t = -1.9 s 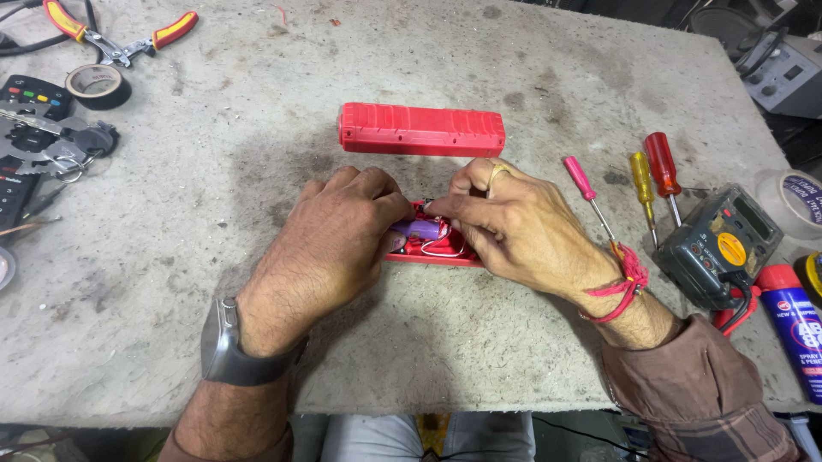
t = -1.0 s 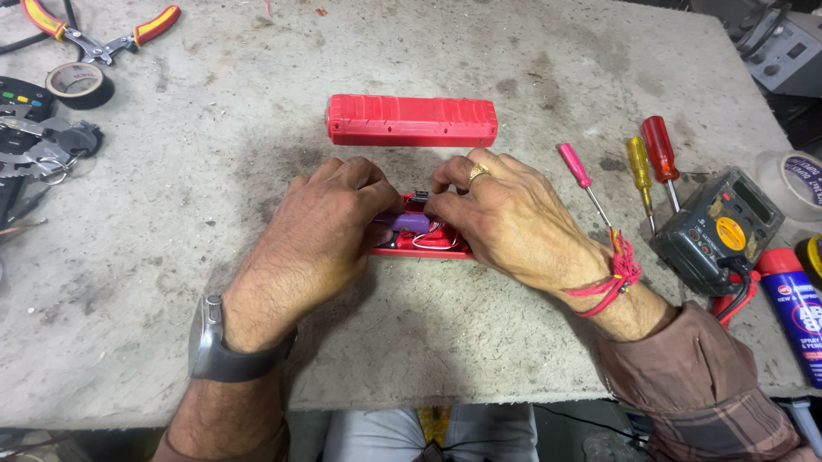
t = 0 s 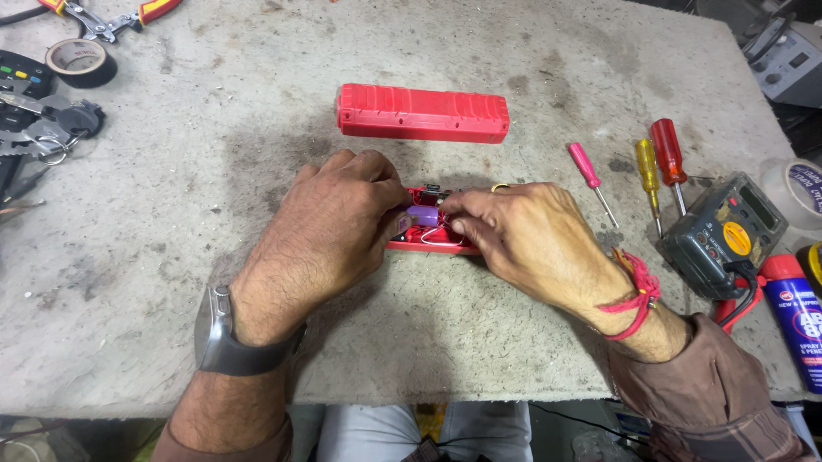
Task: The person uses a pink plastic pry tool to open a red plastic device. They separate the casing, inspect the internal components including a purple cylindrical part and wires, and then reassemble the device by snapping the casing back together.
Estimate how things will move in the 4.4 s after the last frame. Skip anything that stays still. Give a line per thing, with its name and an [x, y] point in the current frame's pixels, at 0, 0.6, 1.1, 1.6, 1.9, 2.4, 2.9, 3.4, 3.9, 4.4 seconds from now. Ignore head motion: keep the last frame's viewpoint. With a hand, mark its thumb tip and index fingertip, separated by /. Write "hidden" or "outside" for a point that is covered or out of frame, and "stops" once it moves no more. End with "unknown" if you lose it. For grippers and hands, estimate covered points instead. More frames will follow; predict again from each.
left hand: [406, 217]/[402, 209] [416, 222]/[416, 209] [410, 222]/[418, 214] [411, 227]/[406, 216] [408, 222]/[412, 212] [402, 216]/[405, 215] [399, 222]/[406, 208] [377, 203]/[393, 183] [388, 229]/[393, 200] [390, 210]/[398, 193]
right hand: [460, 226]/[451, 212] [464, 240]/[459, 231] [443, 231]/[464, 218] [461, 251]/[457, 231] [450, 243]/[461, 239] [439, 235]/[466, 211] [445, 235]/[461, 218] [445, 232]/[451, 222] [441, 236]/[462, 216] [456, 228]/[454, 215]

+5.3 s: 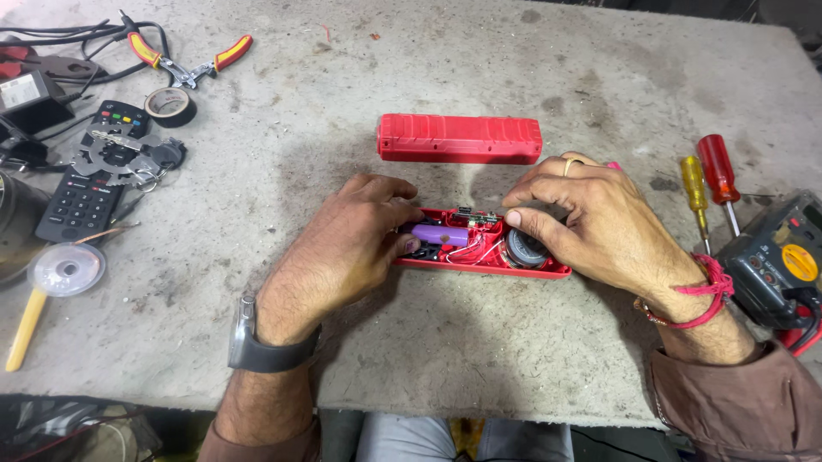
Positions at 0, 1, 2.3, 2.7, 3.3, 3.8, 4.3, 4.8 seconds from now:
red ribbed plastic casing cover: [460, 139] [460, 139] [455, 145] [456, 144] [485, 168] [492, 168] [470, 154] [469, 140]
left hand: [417, 242]/[423, 216] [401, 218]/[405, 201] [392, 153]/[392, 120] [394, 153]/[389, 102] [405, 144]/[407, 140] [411, 135]/[412, 170] [392, 135]/[390, 150] [384, 110]/[376, 172]
right hand: [511, 220]/[507, 206] [516, 193]/[518, 170] [502, 187]/[516, 131] [505, 187]/[521, 130] [583, 148]/[561, 164] [603, 126]/[568, 158] [539, 136]/[533, 152] [539, 110]/[547, 117]

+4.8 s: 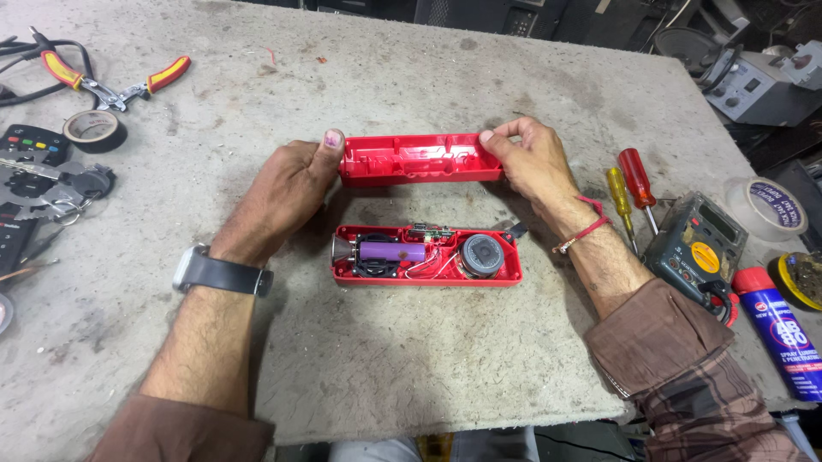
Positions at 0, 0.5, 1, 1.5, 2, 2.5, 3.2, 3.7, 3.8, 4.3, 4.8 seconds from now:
red ribbed plastic casing cover: [421, 159] [430, 142] [424, 152] [433, 143] [445, 151] [469, 132] [442, 134] [437, 156] [437, 156] [441, 166] [438, 221]
left hand: [336, 132]/[330, 193] [342, 119]/[338, 184] [346, 145]/[344, 177] [317, 121]/[350, 142] [325, 122]/[364, 153] [328, 127]/[348, 145] [321, 126]/[354, 162] [336, 135]/[364, 172] [335, 134]/[364, 164] [346, 141]/[365, 128] [357, 265]/[373, 171]
right hand: [484, 130]/[491, 136] [510, 105]/[485, 133] [505, 128]/[485, 150] [542, 102]/[494, 115] [539, 112]/[501, 146] [526, 117]/[512, 128] [533, 112]/[502, 113] [551, 103]/[497, 119] [554, 103]/[495, 122] [516, 191]/[489, 155] [500, 267]/[477, 195]

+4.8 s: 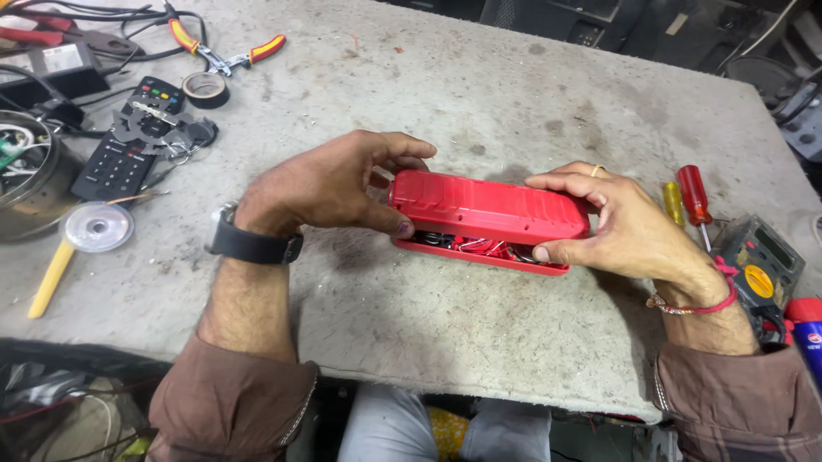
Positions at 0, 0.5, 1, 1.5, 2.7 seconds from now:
red ribbed plastic casing cover: [488, 208] [512, 213] [522, 218] [496, 229] [529, 212]
left hand: [408, 237]/[434, 154] [428, 191]/[437, 163] [457, 211]/[449, 198] [430, 255]/[438, 201] [438, 244]/[441, 206]
right hand: [541, 261]/[528, 190] [560, 261]/[554, 194] [575, 266]/[566, 200] [546, 285]/[541, 202] [583, 265]/[576, 194]

